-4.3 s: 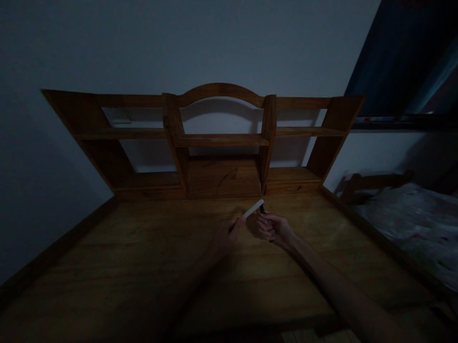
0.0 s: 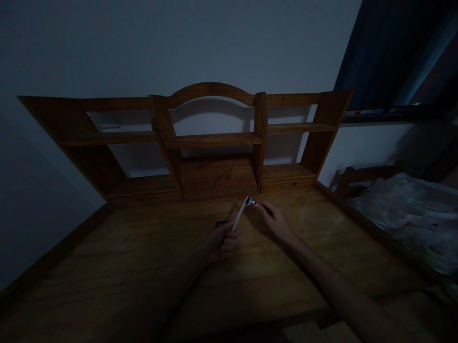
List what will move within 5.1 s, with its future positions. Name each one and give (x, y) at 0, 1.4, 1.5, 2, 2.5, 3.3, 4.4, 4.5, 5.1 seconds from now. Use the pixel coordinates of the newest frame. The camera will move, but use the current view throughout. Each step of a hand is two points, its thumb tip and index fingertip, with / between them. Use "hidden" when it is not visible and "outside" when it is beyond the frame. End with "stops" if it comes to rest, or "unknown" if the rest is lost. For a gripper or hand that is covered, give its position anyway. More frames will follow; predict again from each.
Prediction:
white toothbrush: (237, 219) (189, 230) (188, 231) (175, 232) stops
black and silver razor handle: (263, 208) (271, 202) (272, 202) (271, 210) stops
left hand: (236, 219)/(229, 236) (190, 220)/(193, 219) (194, 215)/(197, 215) (214, 212)/(214, 215) (221, 227)/(223, 224) (222, 233)/(221, 230) stops
right hand: (260, 206)/(254, 208) (269, 201)/(264, 199) (270, 200)/(263, 201) (267, 202)/(263, 208) stops

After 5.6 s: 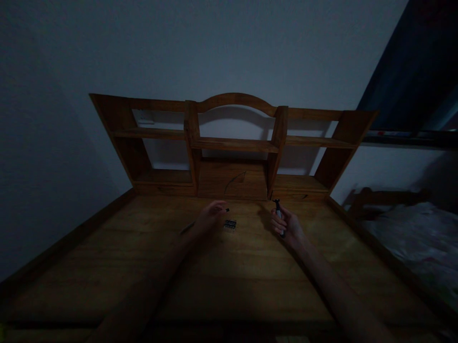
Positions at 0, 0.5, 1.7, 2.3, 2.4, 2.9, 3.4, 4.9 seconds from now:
black and silver razor handle: (280, 215) (271, 217) (263, 220) (264, 220) (264, 220) (264, 220) (263, 219) (263, 223)
dark razor blade cartridge: (227, 210) (254, 219) (252, 213) stops
left hand: (227, 212)/(227, 207) (256, 223)/(256, 219) (249, 218)/(252, 211) stops
right hand: (279, 207)/(276, 213) (271, 207)/(269, 218) (259, 221)/(265, 230) stops

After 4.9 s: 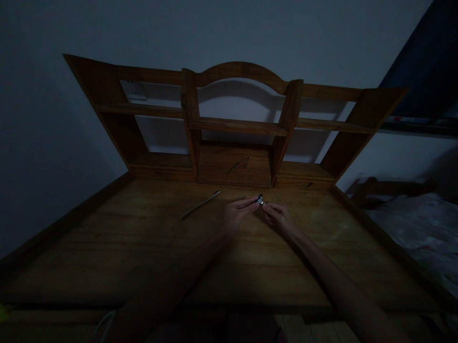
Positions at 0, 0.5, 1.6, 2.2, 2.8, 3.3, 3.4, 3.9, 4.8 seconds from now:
right hand: (264, 207)/(267, 216) (266, 205)/(264, 219) (265, 208)/(262, 216) (264, 206)/(255, 209) (264, 207)/(260, 213) (265, 205)/(258, 210) (265, 205)/(260, 213) (264, 205)/(264, 216) (262, 208)/(260, 217)

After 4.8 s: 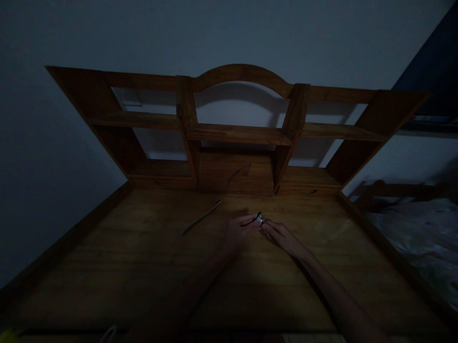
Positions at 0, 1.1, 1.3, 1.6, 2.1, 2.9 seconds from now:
right hand: (265, 227)/(263, 234) (272, 218)/(269, 235) (272, 219)/(267, 232) (272, 219)/(268, 232) (272, 219)/(272, 233) (274, 217)/(273, 233)

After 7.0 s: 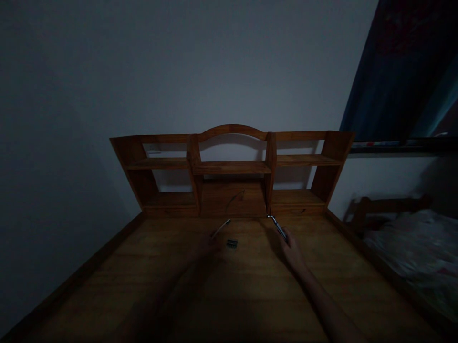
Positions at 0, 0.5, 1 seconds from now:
white toothbrush: (215, 233) (242, 237) (319, 243)
black and silver razor handle: (280, 229) (316, 225) (359, 248)
small tray of razor cartridges: (232, 243) (252, 244) (327, 252)
dark razor blade cartridge: (270, 216) (303, 209) (339, 237)
left hand: (223, 246)/(221, 233) (251, 253)/(251, 235) (335, 263)/(324, 235)
right hand: (279, 233)/(277, 233) (312, 227)/(309, 226) (360, 251)/(357, 248)

